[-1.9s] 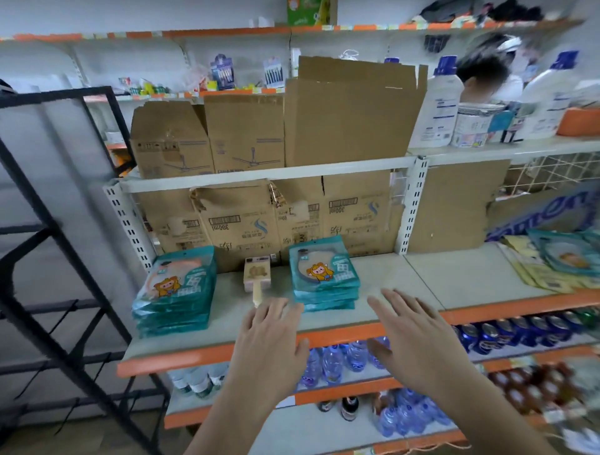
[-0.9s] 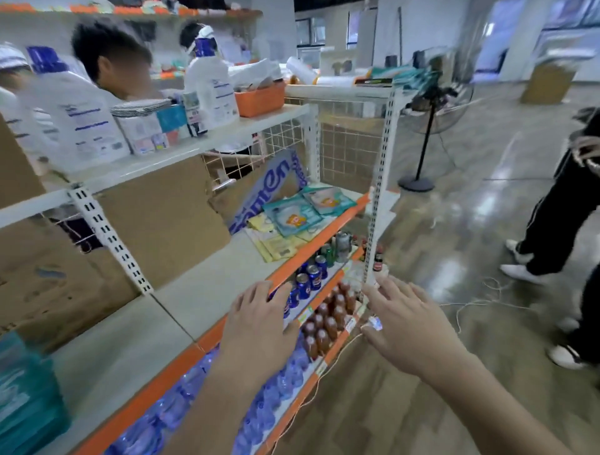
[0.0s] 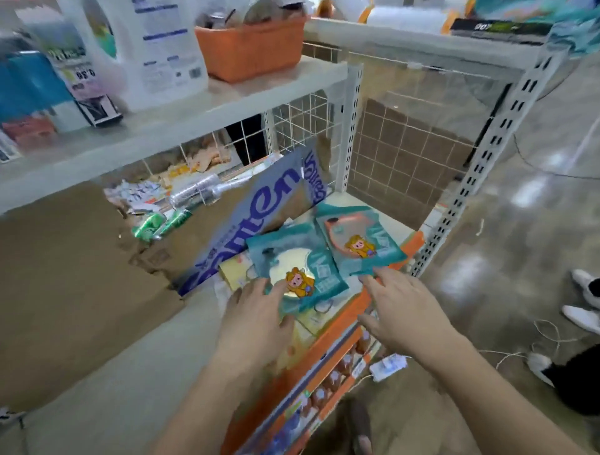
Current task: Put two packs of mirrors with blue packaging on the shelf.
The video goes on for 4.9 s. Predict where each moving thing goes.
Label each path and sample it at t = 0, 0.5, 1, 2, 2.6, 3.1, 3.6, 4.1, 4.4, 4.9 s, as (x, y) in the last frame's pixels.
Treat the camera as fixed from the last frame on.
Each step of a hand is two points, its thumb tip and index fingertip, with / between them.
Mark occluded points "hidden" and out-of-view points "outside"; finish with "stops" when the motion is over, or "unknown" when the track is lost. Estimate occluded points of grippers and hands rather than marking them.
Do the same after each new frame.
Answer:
teal pack with pale round mirror: (295, 265) (295, 265) (298, 270) (292, 259) (215, 263) (92, 409) outside outside hidden hidden
teal pack with orange-rimmed mirror: (359, 240) (359, 240) (357, 239) (350, 234) (332, 215) (272, 301) (203, 327) (85, 367) outside hidden
left hand: (292, 309)/(287, 275) (295, 276)/(281, 260) (295, 267)/(266, 258) (301, 256)/(271, 254) (213, 285)/(198, 282) outside outside outside unknown
right hand: (356, 309)/(359, 269) (354, 247)/(351, 234) (361, 237)/(372, 220) (367, 220)/(368, 213) (353, 195)/(351, 187) (298, 274)/(296, 260) (223, 295)/(220, 280) (100, 333)/(103, 310) outside unknown

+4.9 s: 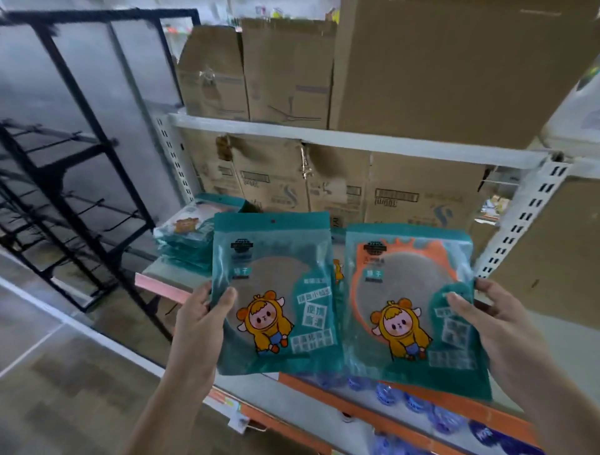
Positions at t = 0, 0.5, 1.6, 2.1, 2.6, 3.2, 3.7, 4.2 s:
teal pack with pale round mirror: (277, 293) (217, 247) (189, 213) (201, 223) (202, 224) (194, 218) stops
teal pack with orange-rimmed mirror: (414, 308) (335, 249) (263, 232) (269, 247) (273, 244) (331, 257) (341, 262) (341, 273)
left hand: (236, 288)/(240, 290) (180, 240)/(183, 239) (166, 199)/(166, 198) (179, 206)/(180, 207) (183, 205)/(184, 195) (251, 214)/(259, 205) (267, 221)/(275, 212) (263, 222)/(269, 213)
right hand: (451, 298)/(449, 284) (356, 235)/(356, 226) (275, 226)/(277, 222) (281, 240)/(288, 235) (286, 235)/(292, 230) (348, 248)/(357, 246) (362, 248)/(366, 244) (364, 258)/(380, 256)

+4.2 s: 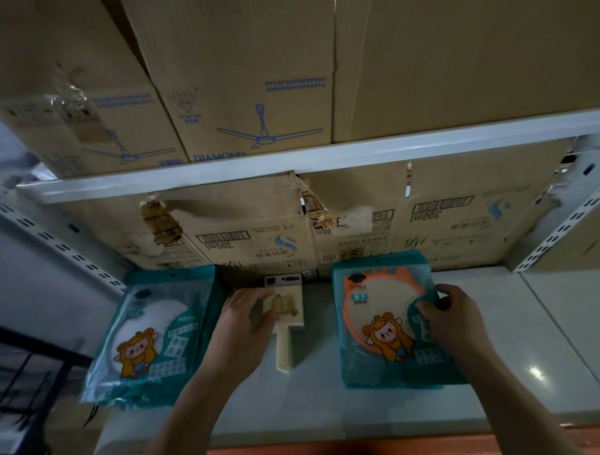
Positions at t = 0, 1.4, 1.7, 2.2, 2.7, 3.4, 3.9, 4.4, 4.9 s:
left hand: (271, 308)/(273, 289) (200, 359)/(198, 317) outside/(119, 380) outside outside outside outside outside outside
right hand: (423, 299)/(434, 284) (372, 322)/(383, 299) outside/(251, 393) outside outside unknown

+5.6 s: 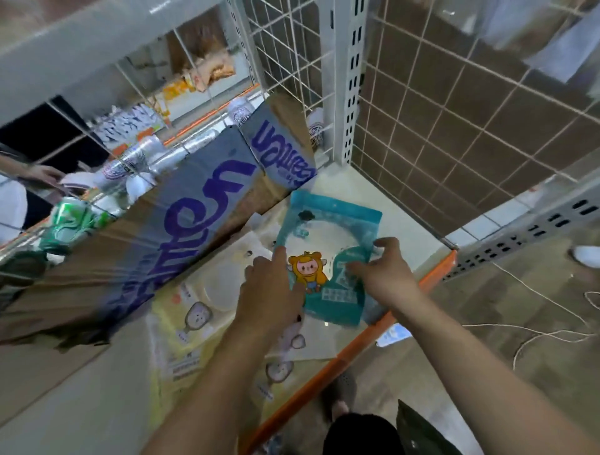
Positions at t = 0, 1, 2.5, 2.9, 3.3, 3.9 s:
teal pack with white round mirror: (325, 256) (287, 274) outside outside outside outside
left hand: (302, 283)/(287, 252) (216, 308)/(200, 294) outside outside outside outside
right hand: (350, 263)/(372, 245) (315, 264)/(327, 224) outside outside outside outside

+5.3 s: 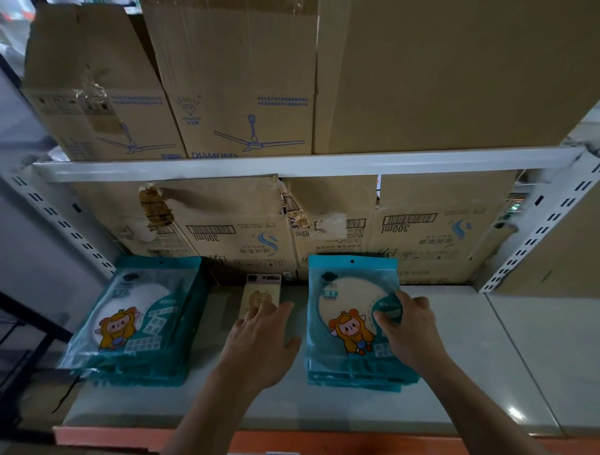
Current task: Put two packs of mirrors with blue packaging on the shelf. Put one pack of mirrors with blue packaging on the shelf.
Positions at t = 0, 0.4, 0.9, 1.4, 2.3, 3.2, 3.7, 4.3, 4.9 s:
left hand: (302, 332)/(292, 293) (320, 334)/(306, 298) (358, 358)/(339, 309) outside/(329, 414) outside outside outside outside outside
right hand: (377, 313)/(392, 294) (384, 311)/(394, 295) (444, 324)/(440, 281) outside/(457, 435) outside outside outside outside outside

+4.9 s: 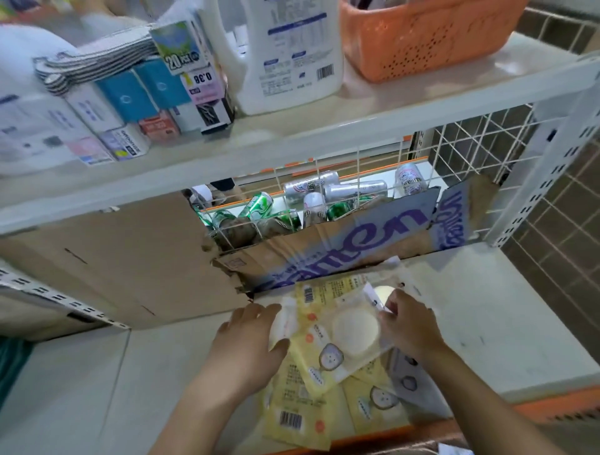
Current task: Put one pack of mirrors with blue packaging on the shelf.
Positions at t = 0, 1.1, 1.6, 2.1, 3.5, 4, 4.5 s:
yellow pack with yellow hand mirror: (344, 338) (220, 381) (223, 372) (236, 367) (231, 344) (115, 374) (65, 428)
yellow pack with pink hand mirror: (394, 286) (394, 286) (394, 286) (391, 309) (374, 320) (306, 319) (269, 359)
left hand: (287, 332)/(279, 295) (167, 399)/(168, 360) (212, 377)/(210, 344) (242, 358)/(218, 334) (221, 331)/(216, 308) (71, 375)/(79, 348) (10, 435)/(25, 404)
right hand: (383, 311)/(392, 315) (253, 367)/(251, 363) (321, 342)/(333, 327) (367, 321)/(414, 333) (366, 311)/(368, 307) (265, 337)/(257, 332) (180, 402)/(178, 393)

